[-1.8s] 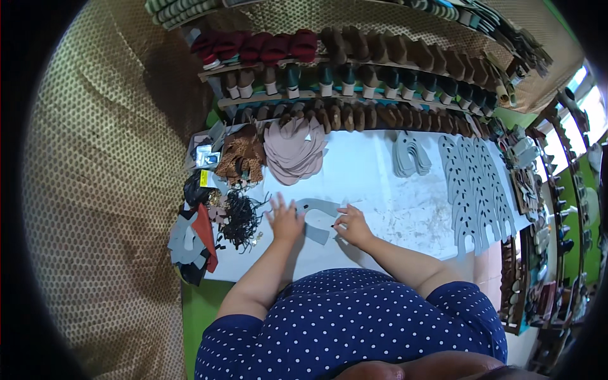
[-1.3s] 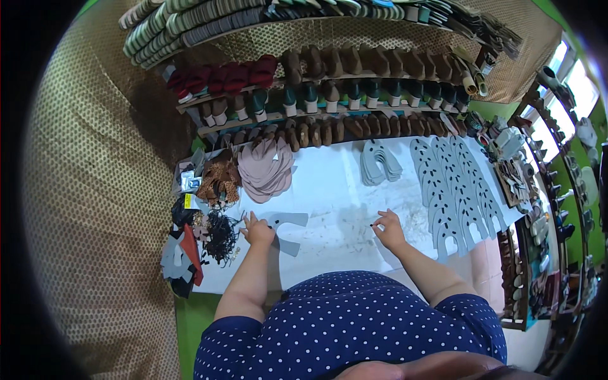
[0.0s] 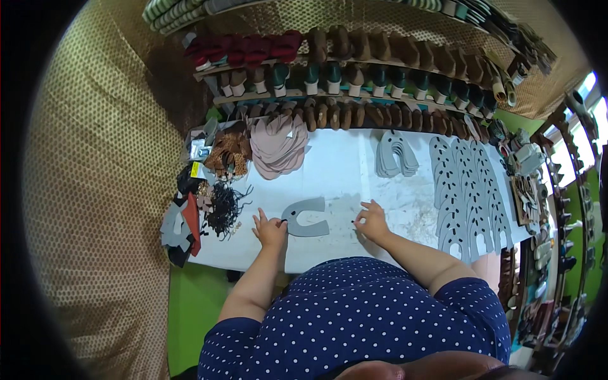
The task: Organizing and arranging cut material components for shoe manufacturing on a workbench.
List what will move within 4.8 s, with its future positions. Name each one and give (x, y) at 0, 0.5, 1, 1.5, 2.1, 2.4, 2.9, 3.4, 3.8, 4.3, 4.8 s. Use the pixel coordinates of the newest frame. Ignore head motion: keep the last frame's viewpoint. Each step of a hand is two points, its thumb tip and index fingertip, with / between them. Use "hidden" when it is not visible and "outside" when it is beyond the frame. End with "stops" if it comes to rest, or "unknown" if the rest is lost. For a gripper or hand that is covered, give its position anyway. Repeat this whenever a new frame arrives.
grey U-shaped shoe upper: (294, 215) (296, 220) (297, 220) (298, 217) (309, 209) (307, 220) (311, 215) (308, 211) (311, 215) (311, 215) (305, 212)
small black strip: (353, 221) (301, 228) (301, 229) (296, 228) hidden hidden hidden hidden hidden hidden hidden
left hand: (285, 223)/(281, 223) (290, 228)/(280, 214) (291, 228)/(285, 217) (292, 230)/(287, 233) (296, 231)/(297, 232) (295, 237)/(298, 232) (293, 230)/(293, 228) (292, 228)/(292, 230) (289, 225)/(289, 226) (287, 224)/(287, 225) (294, 237)/(293, 231)
right hand: (356, 224)/(358, 221) (304, 230)/(306, 230) (303, 231)/(305, 229) (307, 244)/(300, 230) (306, 242)/(300, 227) (310, 243)/(304, 227) (308, 243)/(305, 234) (308, 241)/(302, 227) (311, 240)/(301, 232) (311, 240)/(301, 234) (309, 242)/(300, 228)

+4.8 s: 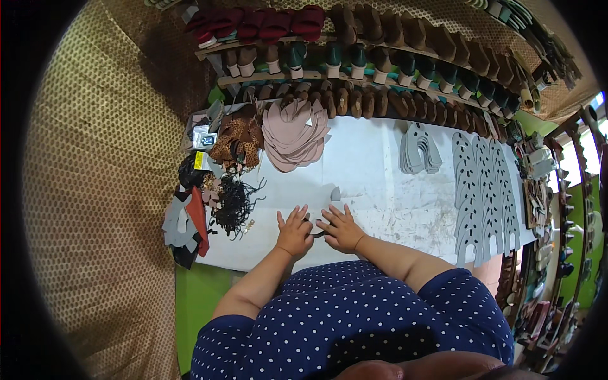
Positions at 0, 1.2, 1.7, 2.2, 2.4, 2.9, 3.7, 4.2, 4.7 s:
grey U-shaped shoe upper: (322, 206) (302, 216) (319, 202) (319, 202) (319, 202) (317, 203) (308, 211) (310, 206) (312, 200)
left hand: (312, 235)/(310, 229) (265, 238)/(240, 224) (253, 237)/(227, 234) (254, 239)/(230, 233) unknown
right hand: (327, 239)/(318, 224) (327, 238)/(322, 216) (294, 229)/(288, 202) unknown

